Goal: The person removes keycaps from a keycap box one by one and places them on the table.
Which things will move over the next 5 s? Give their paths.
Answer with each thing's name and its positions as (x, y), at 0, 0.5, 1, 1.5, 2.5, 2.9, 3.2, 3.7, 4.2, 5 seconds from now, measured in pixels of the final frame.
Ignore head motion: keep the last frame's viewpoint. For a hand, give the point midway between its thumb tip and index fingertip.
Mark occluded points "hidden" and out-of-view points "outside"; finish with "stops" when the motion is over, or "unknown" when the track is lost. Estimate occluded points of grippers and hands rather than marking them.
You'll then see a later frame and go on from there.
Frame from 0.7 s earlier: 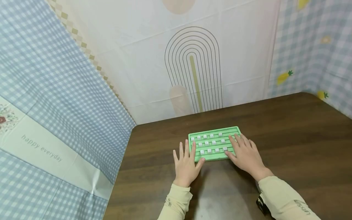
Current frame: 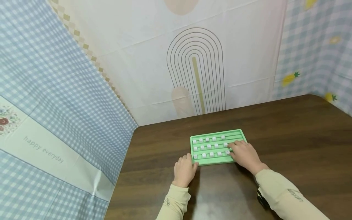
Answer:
white keycap: (228, 152) (228, 152) (263, 148) stops
white keycap: (219, 153) (219, 153) (219, 153) (219, 153) (224, 149) (271, 145) (272, 150) stops
white keycap: (212, 154) (212, 154) (212, 154) (212, 154) (212, 154) (212, 154) (212, 154) (212, 154) (233, 150) (274, 143)
right hand: (229, 150) (229, 150) (263, 148) (248, 143) (225, 148) (269, 145) (271, 151) (223, 150) (211, 153) (271, 145)

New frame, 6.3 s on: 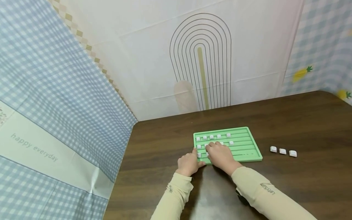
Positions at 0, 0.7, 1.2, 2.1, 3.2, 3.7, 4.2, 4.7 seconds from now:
white keycap: (208, 154) hidden hidden (295, 154) stops
white keycap: (199, 155) (199, 155) (199, 155) (199, 155) (303, 155) stops
white keycap: (232, 143) (232, 143) (232, 143) (232, 143) (232, 143) (231, 143) (233, 142) (313, 152)

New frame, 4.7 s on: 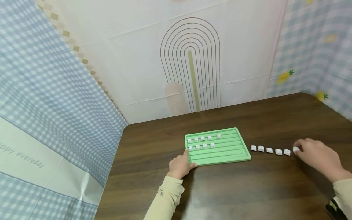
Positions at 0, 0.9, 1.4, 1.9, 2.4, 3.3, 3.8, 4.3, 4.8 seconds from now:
white keycap: (296, 149) (299, 157) stops
white keycap: (212, 145) (212, 145) (211, 145) (251, 149) (254, 152) (258, 158) stops
white keycap: (205, 145) (205, 145) (205, 145) (205, 145) (205, 145) (204, 146) (259, 152) (263, 156) (268, 160)
right hand: (294, 150) (223, 141) (211, 145) (250, 149) (251, 151) (204, 146) (257, 153) (255, 153) (199, 146)

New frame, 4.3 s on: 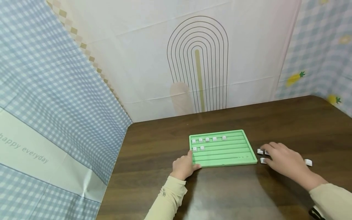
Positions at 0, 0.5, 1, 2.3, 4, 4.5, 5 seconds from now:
white keycap: (202, 148) (202, 148) (203, 147) (284, 165) stops
right hand: (261, 156) (203, 147) (205, 147) (204, 145) (273, 155) (224, 137) (231, 136)

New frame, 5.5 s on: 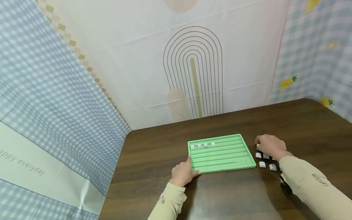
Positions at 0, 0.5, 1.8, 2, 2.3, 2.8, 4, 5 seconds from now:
white keycap: (213, 144) (213, 144) (269, 147) stops
white keycap: (206, 145) (206, 145) (206, 145) (206, 145) (206, 145) (204, 145) hidden (277, 148)
right hand: (256, 145) (220, 139) (269, 147) unknown

